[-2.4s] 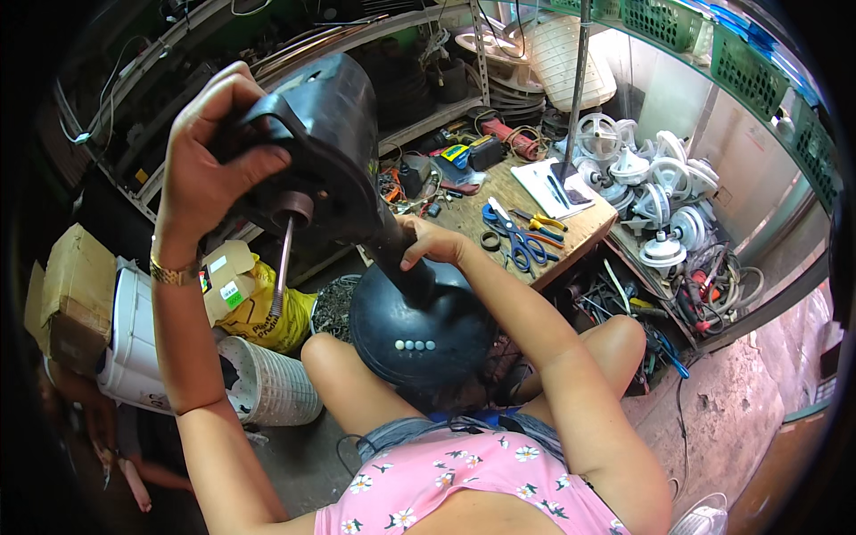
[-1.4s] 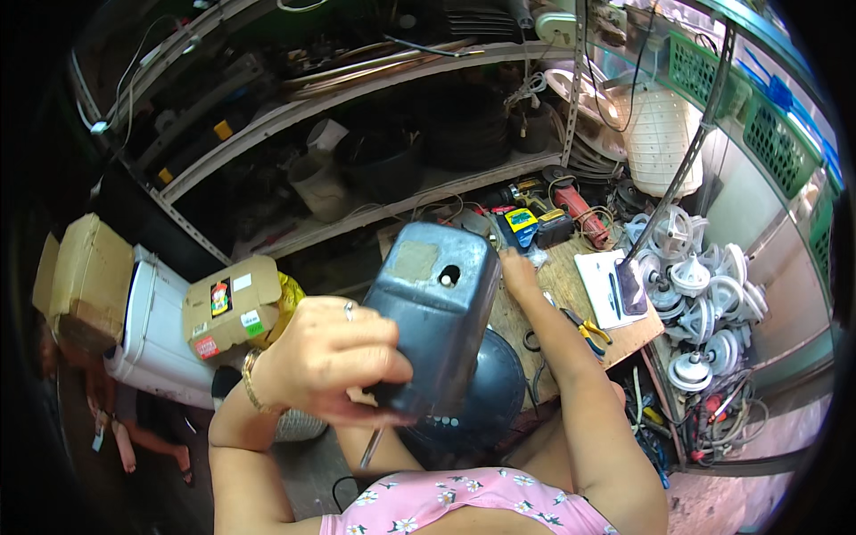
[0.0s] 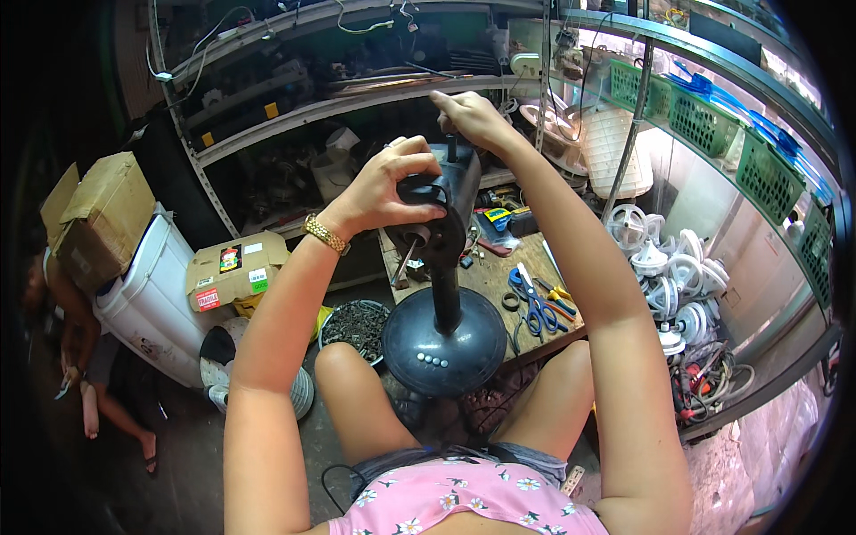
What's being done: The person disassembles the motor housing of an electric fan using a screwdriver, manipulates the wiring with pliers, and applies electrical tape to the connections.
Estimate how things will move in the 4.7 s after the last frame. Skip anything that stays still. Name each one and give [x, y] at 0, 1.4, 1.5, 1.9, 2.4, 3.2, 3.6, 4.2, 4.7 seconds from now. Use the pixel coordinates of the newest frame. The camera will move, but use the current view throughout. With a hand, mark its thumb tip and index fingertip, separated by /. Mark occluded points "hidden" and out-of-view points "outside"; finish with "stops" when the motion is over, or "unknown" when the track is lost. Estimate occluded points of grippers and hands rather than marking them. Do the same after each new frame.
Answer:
black electric fan body: [443, 254] [447, 252] [460, 255] [468, 254] [472, 254] [447, 257] [417, 243] [451, 256] [454, 255]
black fan oscillation knob: [452, 147] hidden hidden hidden [464, 152] [457, 139] [373, 114] [476, 153] hidden
black fan power cord: hidden hidden hidden hidden hidden hidden [518, 335] [534, 316] [538, 334]
left hand: [436, 214]/[429, 179] [436, 214]/[427, 174] [441, 216]/[431, 177] [444, 214]/[429, 175] [414, 193]/[408, 143] [462, 281]/[451, 264] [436, 281]/[446, 242] [451, 295]/[476, 268] [494, 363]/[494, 347]
right hand: [426, 103]/[439, 126] [441, 155]/[440, 144] [442, 143]/[443, 135] [453, 150]/[463, 145] [490, 200]/[507, 167] [503, 373]/[526, 366] [575, 322]/[567, 324] [556, 321]/[541, 314] [561, 289]/[558, 288]

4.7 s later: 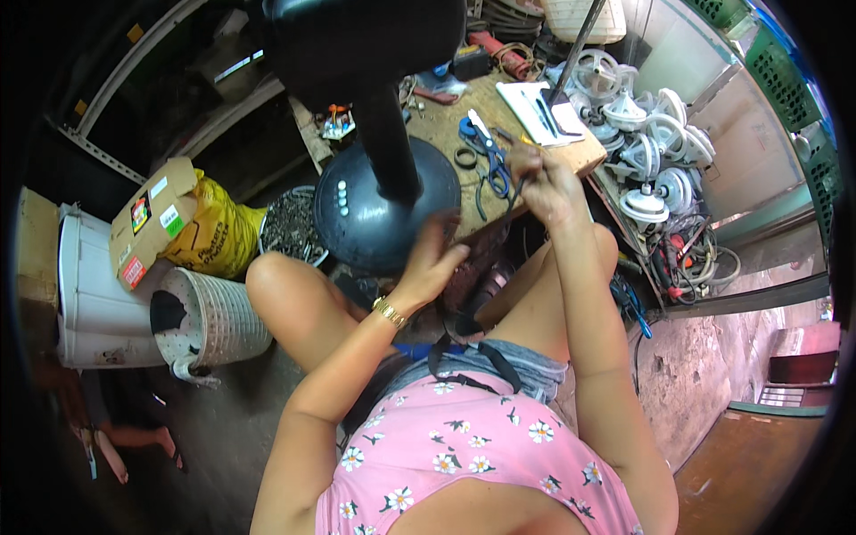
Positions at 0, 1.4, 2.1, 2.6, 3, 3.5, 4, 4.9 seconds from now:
blue-handled scissors: [494, 158] [494, 158] [494, 158] [519, 149] [495, 280] [485, 256] [498, 246] [514, 155]
black fan power cord: [508, 201] [480, 182] [446, 232] [445, 259] [456, 215] [461, 212] [457, 211] [450, 214]
left hand: [456, 244]/[453, 222] [467, 280]/[476, 258] [418, 243]/[436, 228] [431, 234]/[443, 227] [445, 217]/[450, 206] [458, 223]/[461, 210] [450, 220]/[452, 209] [435, 228]/[436, 226]
right hand: [532, 142]/[528, 141] [567, 108]/[544, 118] [520, 162]/[526, 155] [520, 170]/[523, 157] [482, 310]/[504, 272] [477, 291]/[498, 258] [486, 271]/[505, 247] [483, 177]/[481, 166]

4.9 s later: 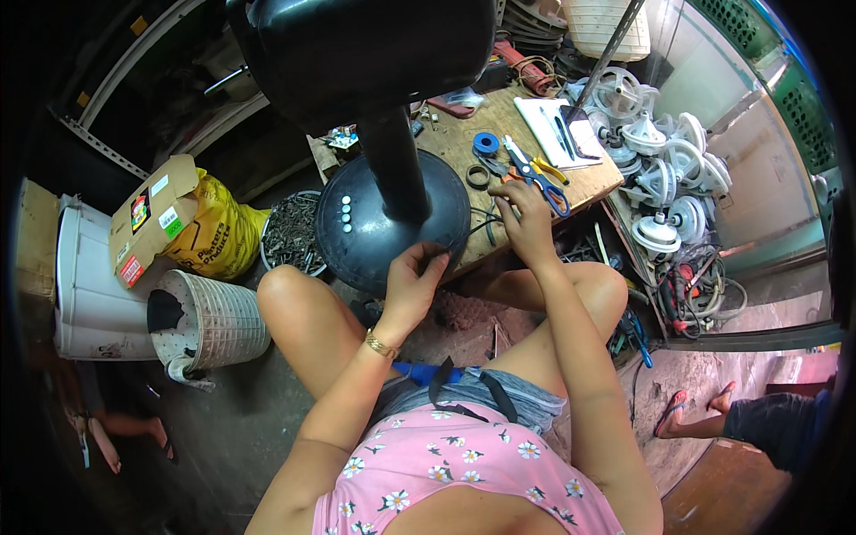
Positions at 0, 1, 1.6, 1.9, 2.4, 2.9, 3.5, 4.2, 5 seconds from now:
black electrical tape roll: [477, 177] [461, 280] [464, 279] [472, 269] [468, 260] [465, 260] [468, 261] [465, 263] [475, 275]
black fan power cord: [461, 238] [475, 243] [481, 250] [481, 243] [482, 232] [481, 239] [486, 245] [488, 256] [472, 248]
left hand: [444, 254]/[446, 251] [454, 271]/[467, 251] [454, 274]/[462, 254] [461, 290]/[467, 260] [477, 285]/[457, 276] [479, 284]/[461, 278] [474, 286]/[467, 275] [467, 285]/[466, 274] [465, 274]/[462, 250]
right hand: [498, 201]/[497, 189] [471, 302]/[472, 275] [473, 298]/[477, 267] [490, 273]/[488, 261] [480, 276]/[487, 264] [485, 274]/[493, 272] [490, 276]/[498, 266] [491, 277]/[496, 267] [469, 287]/[486, 270]

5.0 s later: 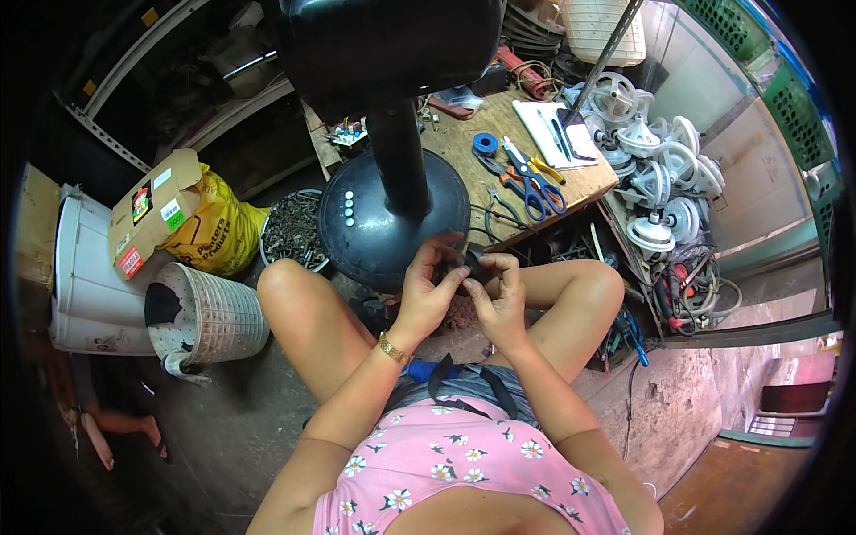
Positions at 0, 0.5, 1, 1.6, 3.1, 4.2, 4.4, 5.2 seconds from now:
black electrical tape roll: [473, 267] [473, 272] [460, 289] [447, 285] [463, 224] [478, 273] [474, 274] [454, 233]
black fan power cord: [471, 241] [471, 248] [450, 265] [439, 264] [458, 263] [474, 253] [472, 254] [459, 261]
left hand: [464, 266]/[461, 243] [460, 264]/[457, 261] [425, 266]/[423, 246] [428, 271]/[430, 260] [450, 268]/[444, 260] [458, 267]/[466, 262] [460, 271]/[464, 266] [450, 262]/[450, 266]
right hand: [467, 280]/[485, 263] [474, 267]/[480, 249] [459, 264]/[456, 264] [443, 261]/[443, 264] [444, 234]/[458, 200] [468, 270]/[475, 263] [466, 270]/[471, 264] [457, 243]/[464, 214]

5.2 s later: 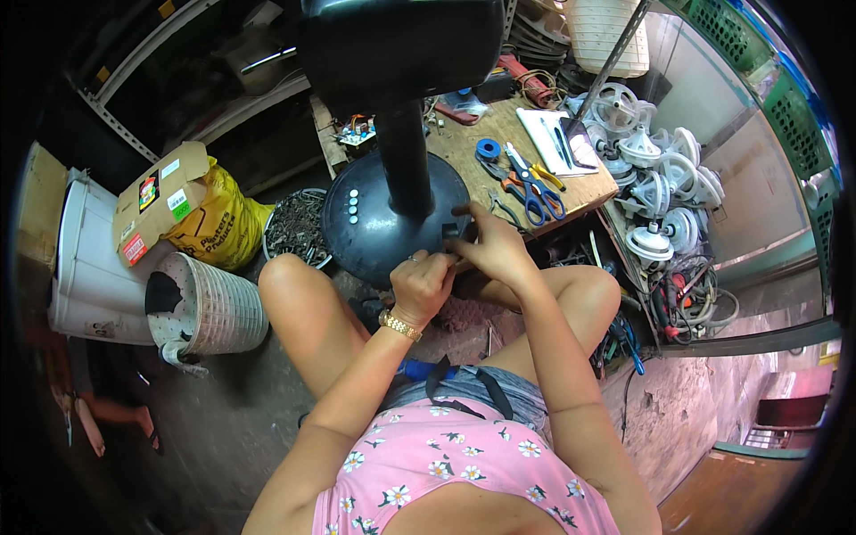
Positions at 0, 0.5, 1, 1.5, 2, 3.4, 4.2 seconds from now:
black electrical tape roll: [453, 234] [475, 258] [454, 242] [454, 232] [469, 282] [483, 253] [497, 172]
black fan power cord: [457, 261] [465, 243] [472, 252] [448, 260] [470, 254] [487, 246] [478, 222]
left hand: [449, 262]/[448, 265] [445, 255]/[443, 250] [456, 263]/[452, 260] [448, 258]/[442, 250] [454, 259]/[457, 258] [498, 194]/[484, 215] [466, 241]/[471, 225]
right hand: [456, 244]/[463, 216] [494, 264]/[494, 231] [494, 265]/[498, 249] [463, 240]/[486, 197] [455, 282]/[467, 275] [480, 263]/[482, 244] [484, 196]/[487, 183]

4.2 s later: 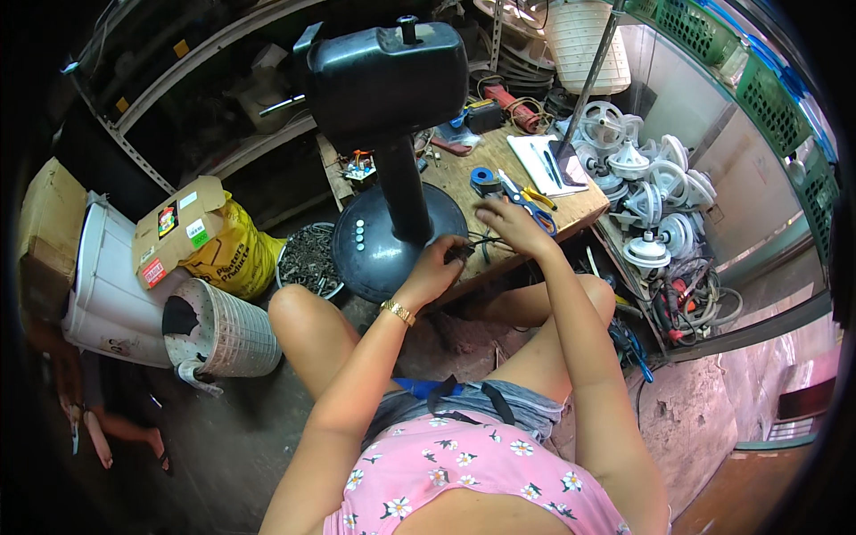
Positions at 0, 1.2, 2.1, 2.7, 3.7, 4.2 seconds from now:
black electrical tape roll: [492, 195] hidden [477, 211] stops
black fan power cord: [476, 242] [472, 231] [488, 234] [488, 234] [488, 234] [511, 214]
left hand: [465, 260]/[470, 245] [466, 250]/[455, 236] [438, 303]/[430, 298] [429, 330]/[428, 321] [426, 201]/[381, 180] [485, 239]/[479, 209]
right hand: [480, 217]/[482, 206] [496, 231]/[502, 226] [560, 164]/[567, 154] [556, 163]/[581, 149] [505, 248]/[511, 241] [545, 221]/[533, 211]

